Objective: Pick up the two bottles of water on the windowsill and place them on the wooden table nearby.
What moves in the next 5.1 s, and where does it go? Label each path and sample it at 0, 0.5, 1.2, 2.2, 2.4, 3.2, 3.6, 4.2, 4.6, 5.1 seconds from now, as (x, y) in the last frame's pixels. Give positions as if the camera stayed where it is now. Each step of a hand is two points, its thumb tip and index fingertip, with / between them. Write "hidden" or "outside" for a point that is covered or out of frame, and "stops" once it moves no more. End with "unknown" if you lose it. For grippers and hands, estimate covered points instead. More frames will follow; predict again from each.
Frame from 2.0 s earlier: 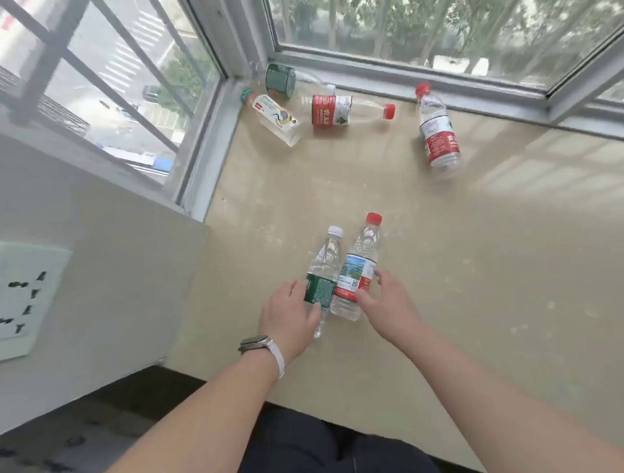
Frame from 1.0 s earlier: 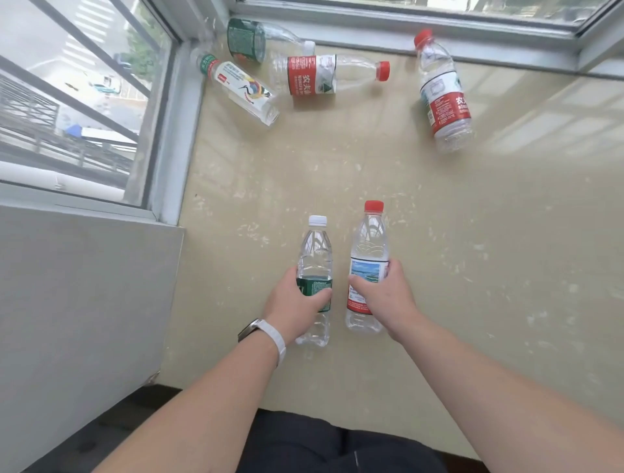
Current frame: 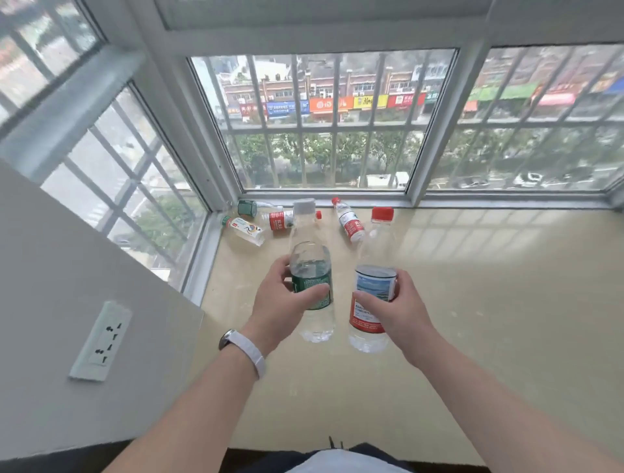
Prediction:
white-capped water bottle with green label: (311, 273) (312, 269) (442, 349) outside hidden hidden hidden hidden hidden hidden
red-capped water bottle with blue picture label: (374, 281) (410, 312) (586, 441) hidden hidden hidden hidden hidden hidden hidden
left hand: (328, 289)/(308, 260) (324, 305)/(321, 253) (448, 391)/(453, 325) outside unknown
right hand: (357, 296)/(374, 275) (373, 333)/(405, 303) (524, 442)/(589, 425) unknown

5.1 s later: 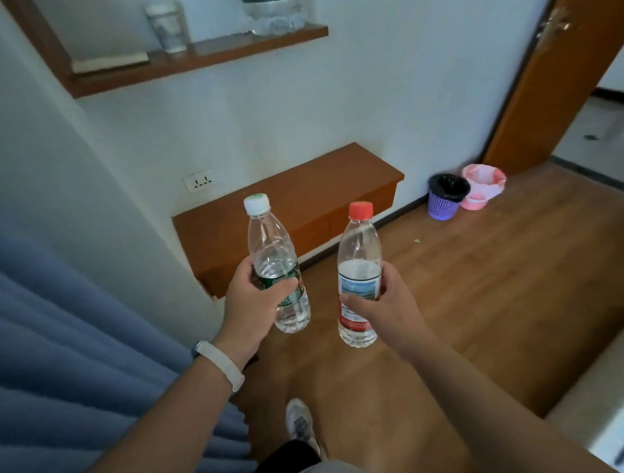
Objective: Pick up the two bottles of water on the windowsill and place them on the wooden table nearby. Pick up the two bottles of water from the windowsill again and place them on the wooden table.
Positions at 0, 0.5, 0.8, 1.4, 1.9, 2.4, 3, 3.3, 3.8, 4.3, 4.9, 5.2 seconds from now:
white-capped water bottle with green label: (278, 265) (244, 200) (238, 177) (229, 159) (220, 182) (211, 203) (219, 213) stops
red-capped water bottle with blue picture label: (359, 276) (319, 199) (303, 169) (275, 154) (253, 173) (241, 189) (242, 198) (241, 196) stops
left hand: (295, 279)/(274, 252) (257, 204)/(240, 191) (250, 179)/(233, 168) (244, 160)/(226, 147) (236, 179)/(214, 173) (228, 201)/(207, 199) (231, 211)/(212, 208) (232, 207)/(213, 204) (228, 194)/(202, 192) (247, 187)/(227, 188) (253, 236)/(231, 245) (257, 344)/(222, 359)
right hand: (340, 296)/(359, 264) (300, 205)/(311, 187) (286, 169)/(297, 155) (273, 151)/(272, 139) (254, 170)/(250, 159) (239, 190)/(234, 176) (238, 199)/(234, 186) (242, 191)/(239, 184) (250, 172)/(244, 170) (254, 170)/(237, 169) (257, 213)/(234, 218) (253, 298)/(219, 308)

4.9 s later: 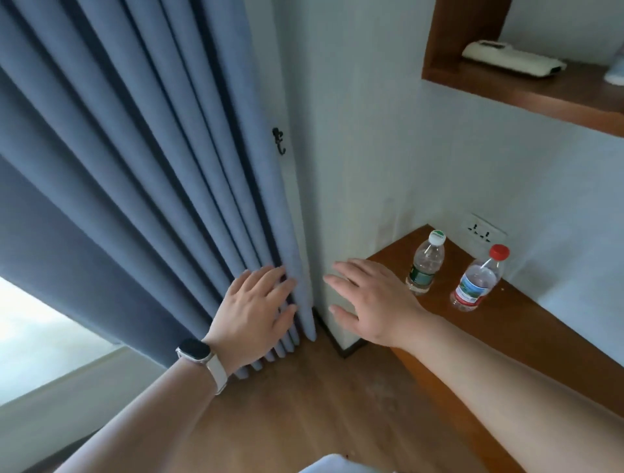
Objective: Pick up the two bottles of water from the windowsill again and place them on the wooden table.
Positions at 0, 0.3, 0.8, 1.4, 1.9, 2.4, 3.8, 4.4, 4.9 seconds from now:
left hand: (291, 307)/(290, 286) (152, 332)/(157, 305) outside outside outside outside outside outside outside
right hand: (332, 306)/(332, 279) (199, 321)/(203, 292) (16, 372)/(22, 340) outside outside outside outside outside outside

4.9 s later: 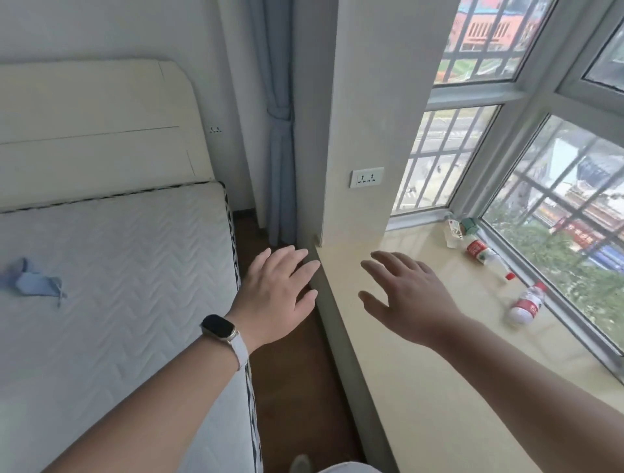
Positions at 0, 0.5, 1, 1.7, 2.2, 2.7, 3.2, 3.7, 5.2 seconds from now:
red-capped water bottle with red and white label: (487, 256) (487, 256) (487, 256) (487, 256) (487, 256) (487, 256) (490, 256) (496, 254) (510, 154)
red-capped water bottle with red and white label: (527, 304) (527, 304) (527, 304) (527, 304) (527, 304) (527, 304) (524, 301) (521, 293) (548, 192)
left hand: (309, 290)/(309, 267) (284, 242)/(285, 226) (340, 195)/(342, 184) (434, 183)/(437, 179) (491, 214)/(496, 214) (488, 248)/(493, 246) (480, 255)/(491, 250) (489, 257)/(492, 254) (490, 168)/(508, 154)
right hand: (364, 294)/(369, 270) (335, 250)/(344, 233) (376, 208)/(384, 200) (461, 201)/(469, 203) (512, 235)/(523, 244) (513, 283)/(525, 287) (518, 292)/(533, 301) (514, 284)/(528, 292) (518, 187)/(548, 185)

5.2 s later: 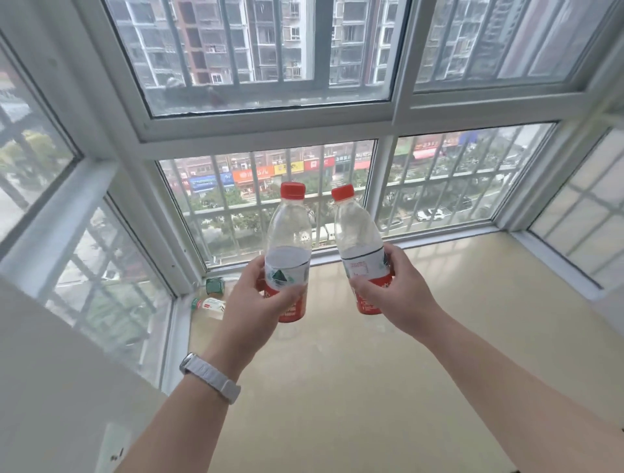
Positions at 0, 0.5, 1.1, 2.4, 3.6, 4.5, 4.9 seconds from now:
red-capped water bottle with red and white label: (289, 258) (295, 297) (494, 308) outside outside outside outside
red-capped water bottle with red and white label: (363, 256) (382, 291) (601, 337) outside outside outside outside
left hand: (300, 290)/(288, 260) (307, 333)/(296, 293) (514, 351)/(492, 305) outside outside outside outside
right hand: (355, 281)/(366, 254) (366, 315)/(387, 284) (576, 356)/(609, 327) outside outside unknown

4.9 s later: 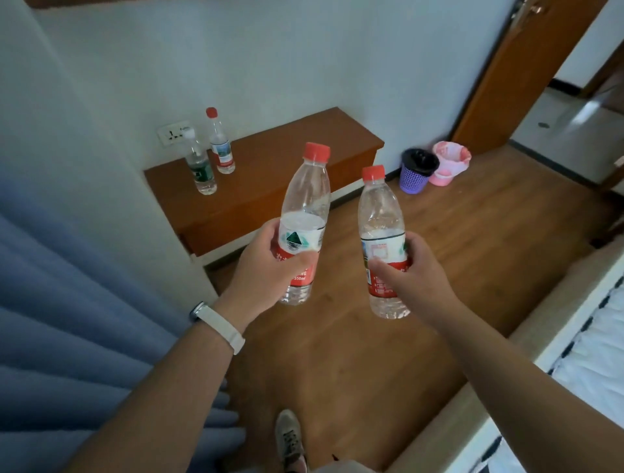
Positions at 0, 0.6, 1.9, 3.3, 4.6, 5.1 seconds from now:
red-capped water bottle with red and white label: (303, 224) (235, 176) (307, 95) (252, 135) (264, 147) (264, 147)
red-capped water bottle with red and white label: (383, 244) (306, 173) (353, 103) (284, 123) (295, 136) (295, 136)
left hand: (315, 250)/(296, 218) (246, 189)/(232, 172) (315, 104)/(302, 95) (268, 140)/(249, 133) (265, 145)/(248, 143) (273, 147)/(255, 144)
right hand: (370, 261)/(389, 234) (295, 188)/(313, 168) (346, 107)/(354, 104) (285, 136)/(286, 121) (305, 143)/(306, 136) (316, 126)/(309, 119)

